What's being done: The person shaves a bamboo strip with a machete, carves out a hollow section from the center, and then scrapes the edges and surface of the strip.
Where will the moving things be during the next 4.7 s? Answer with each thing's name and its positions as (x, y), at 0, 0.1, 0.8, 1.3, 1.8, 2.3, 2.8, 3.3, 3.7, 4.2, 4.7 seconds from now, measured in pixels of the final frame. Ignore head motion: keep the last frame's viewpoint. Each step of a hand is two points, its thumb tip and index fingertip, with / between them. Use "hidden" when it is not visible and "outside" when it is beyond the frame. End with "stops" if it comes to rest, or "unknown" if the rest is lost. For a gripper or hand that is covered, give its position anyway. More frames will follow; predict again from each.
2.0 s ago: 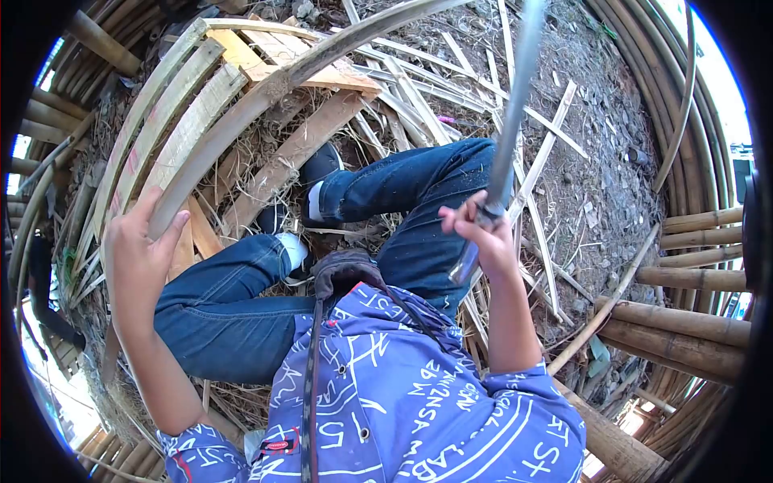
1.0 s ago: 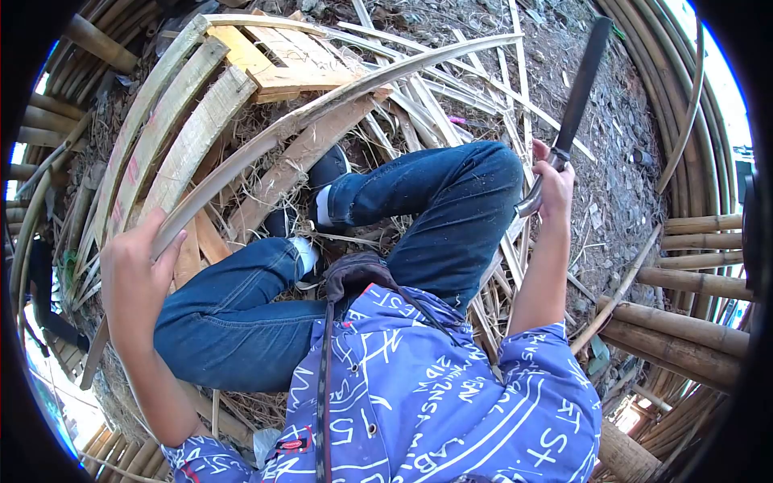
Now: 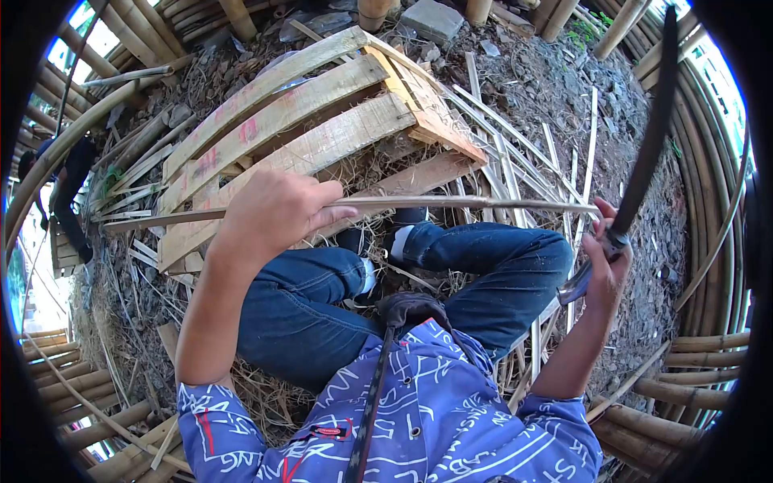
long split bamboo strip: (386, 202) (390, 220) (398, 279) (505, 258) (585, 235) (578, 215) (554, 123) (393, 293) (414, 305) (431, 313) (425, 314)
machete with dark handle: (645, 163) (613, 158) (551, 195) (646, 290) (640, 321) (601, 284) (636, 290) (484, 201) (565, 221) (557, 254) (515, 260)
left hand: (350, 212)/(318, 201) (353, 223)/(315, 215) (258, 249)/(226, 250) (448, 252)/(453, 193) (525, 329)/(517, 306) (577, 248)/(575, 252) (451, 180)/(449, 188) (300, 327)/(291, 352) (315, 337)/(299, 340) (333, 333)/(321, 333) (331, 331)/(317, 331)
right hand: (587, 235)/(597, 215) (579, 234)/(584, 221) (547, 294)/(554, 290) (617, 352)/(626, 345) (608, 348)/(613, 349) (568, 305)/(569, 304) (586, 305)/(591, 305) (481, 290)/(490, 283) (535, 288)/(539, 290) (536, 309)/(539, 306) (508, 312)/(516, 304)

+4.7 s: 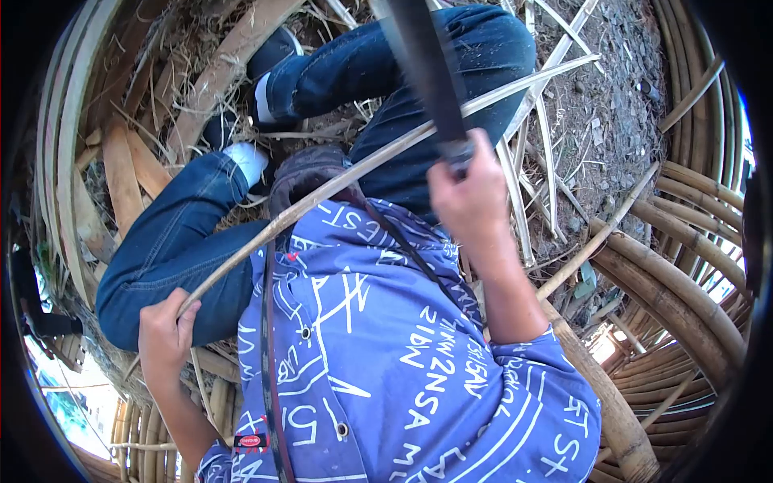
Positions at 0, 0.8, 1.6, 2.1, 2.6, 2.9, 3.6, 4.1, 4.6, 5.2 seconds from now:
long split bamboo strip: (314, 198) (305, 200) (359, 162) (430, 69) (570, 79) (628, 74) outside outside outside outside
machete with dark handle: (429, 66) (357, 99) (403, 88) outside (375, 11) outside outside outside outside outside
left hand: (196, 299)/(184, 307) (200, 288)/(192, 313) (244, 255)/(235, 292) (316, 179)/(315, 225) (464, 158)/(434, 183) (541, 124)/(507, 151) (459, 72)/(439, 136) (475, 65)/(437, 128) (454, 68)/(428, 134) (477, 59)/(446, 121)
right hand: (442, 158)/(453, 142) (391, 185)/(399, 163) (413, 179)/(427, 158) (487, 137)/(513, 125) (474, 157)/(497, 145) (543, 128)/(564, 121) (505, 89)/(544, 62) (519, 61)/(559, 40) (568, 36)/(599, 37) (553, 85)/(582, 80)

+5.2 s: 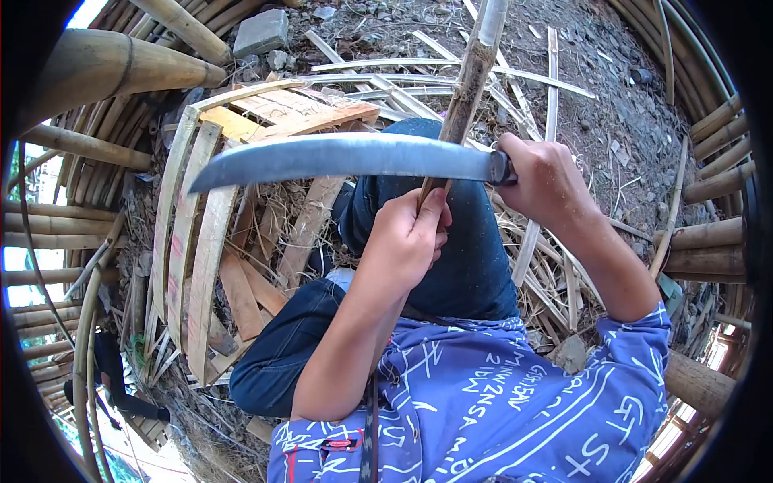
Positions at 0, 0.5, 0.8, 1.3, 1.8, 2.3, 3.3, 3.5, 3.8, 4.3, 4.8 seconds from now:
long split bamboo strip: (465, 99) (473, 93) (468, 80) (447, 84) (461, 92) (461, 98) (439, 96) (448, 102) (441, 94) (433, 85) (416, 84)
machete with dark handle: (368, 155) (406, 68) (365, 134) (383, 68) (383, 51) (386, 90) (395, 50) (392, 49) (379, 76) (393, 108) (444, 47)
left hand: (442, 186)/(443, 219) (445, 179)/(444, 212) (444, 174)/(445, 209) (431, 168)/(430, 202) (439, 174)/(440, 205) (438, 179)/(437, 208) (425, 173)/(427, 204) (430, 173)/(430, 204) (425, 173)/(428, 204) (416, 170)/(421, 200) (406, 175)/(412, 200)
right hand: (503, 166)/(513, 153) (526, 130)/(530, 129) (510, 153)/(514, 143) (508, 124)/(510, 117) (525, 105)/(528, 103) (523, 114)/(520, 108) (503, 124)/(506, 121) (505, 117)/(509, 112) (500, 123)/(504, 123) (530, 135)/(533, 131) (540, 116)/(545, 116)

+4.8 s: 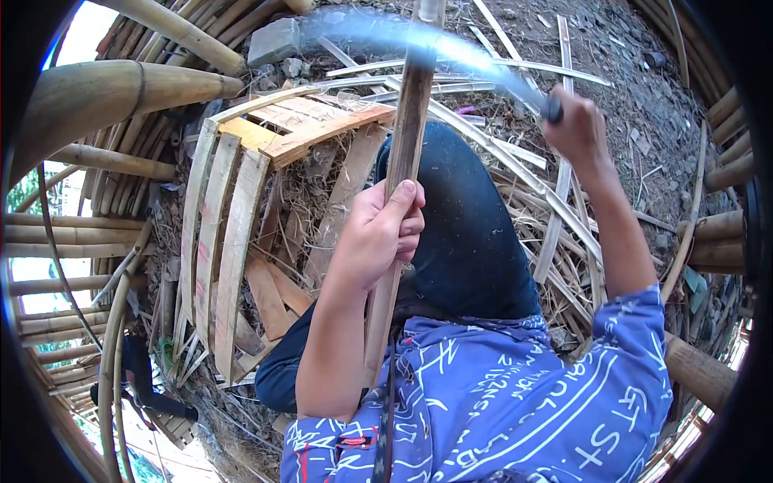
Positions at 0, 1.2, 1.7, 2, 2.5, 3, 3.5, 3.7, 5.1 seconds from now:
long split bamboo strip: (415, 87) (392, 93) (418, 92) (407, 78) (381, 73) (391, 77) (379, 68) (375, 76) (433, 166)
machete with dark handle: (447, 46) (396, 71) (377, 70) (372, 107) (388, 48) (374, 61) (405, 31) (439, 27) (357, 115)
left hand: (412, 177)/(419, 201) (392, 178)/(401, 194) (411, 183)/(418, 201) (398, 172)/(408, 192) (381, 159)/(394, 179) (382, 182)/(403, 193) (371, 158)/(391, 167) (365, 175)/(383, 186) (361, 298)/(364, 316)
right hand: (550, 108)/(554, 107) (516, 118)/(516, 112) (528, 117)/(531, 112) (522, 116)/(525, 114) (515, 110)/(516, 104) (522, 105)/(521, 99) (517, 99)/(515, 91) (524, 92)/(526, 87) (480, 171)/(486, 158)

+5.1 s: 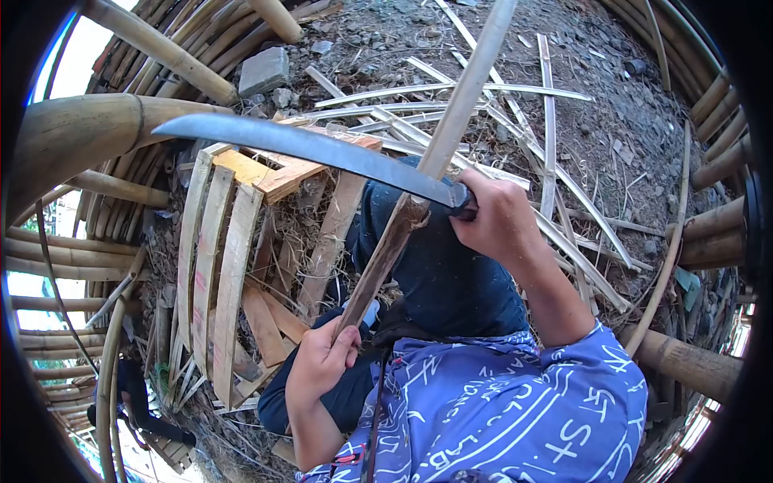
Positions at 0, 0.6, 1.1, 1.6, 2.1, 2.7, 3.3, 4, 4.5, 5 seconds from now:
long split bamboo strip: (417, 199) (422, 186) (424, 182) (422, 185) (422, 186) (423, 187) (431, 177) (432, 151) (407, 104) (373, 63)
machete with dark handle: (344, 155) (409, 84) (381, 148) (359, 159) (359, 159) (359, 158) (419, 105) (462, 53) (457, 10) (448, 3)
left hand: (354, 324)/(357, 341) (363, 322)/(361, 339) (370, 316)/(368, 330) (377, 318)/(365, 322) (378, 316)/(361, 314) (381, 315)/(361, 314) (352, 297)/(316, 302) (416, 286)/(353, 247) (505, 251)/(513, 215) (505, 258)/(514, 218)
right hand: (459, 202)/(465, 190) (497, 143)/(499, 138) (484, 195)/(488, 185) (473, 201)/(474, 187) (472, 201)/(471, 184) (473, 200)/(468, 183) (474, 189)/(463, 161) (479, 161)/(473, 109) (467, 99)/(461, 53) (471, 78)/(469, 37)

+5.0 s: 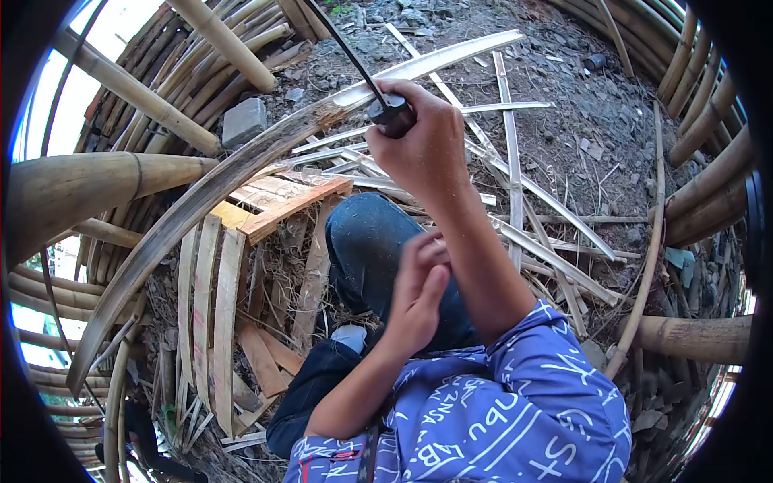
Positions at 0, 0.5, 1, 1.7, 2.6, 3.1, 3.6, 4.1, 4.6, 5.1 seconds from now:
long split bamboo strip: (302, 123) (305, 157) (314, 184) (332, 179) (366, 198) (385, 195) (382, 193) (396, 186) stops
machete with dark handle: (353, 60) (329, 79) (337, 95) (343, 100) (391, 195) (337, 168) (357, 137) (410, 113) (436, 112) (435, 106)
left hand: (430, 264)/(450, 230) (485, 275)/(458, 246) (489, 220)/(472, 170) (289, 245)/(250, 232) (338, 272)/(314, 281) (353, 267)/(328, 276) (355, 269)/(333, 279) (362, 262)/(340, 272) (367, 259)/(342, 270) (368, 256)/(344, 268)
right hand: (380, 118)/(375, 84) (372, 136)/(367, 117) (368, 149)/(367, 130) (375, 155)/(372, 135) (419, 233)/(424, 208) (428, 210)/(435, 199) (412, 208)/(421, 204) stops

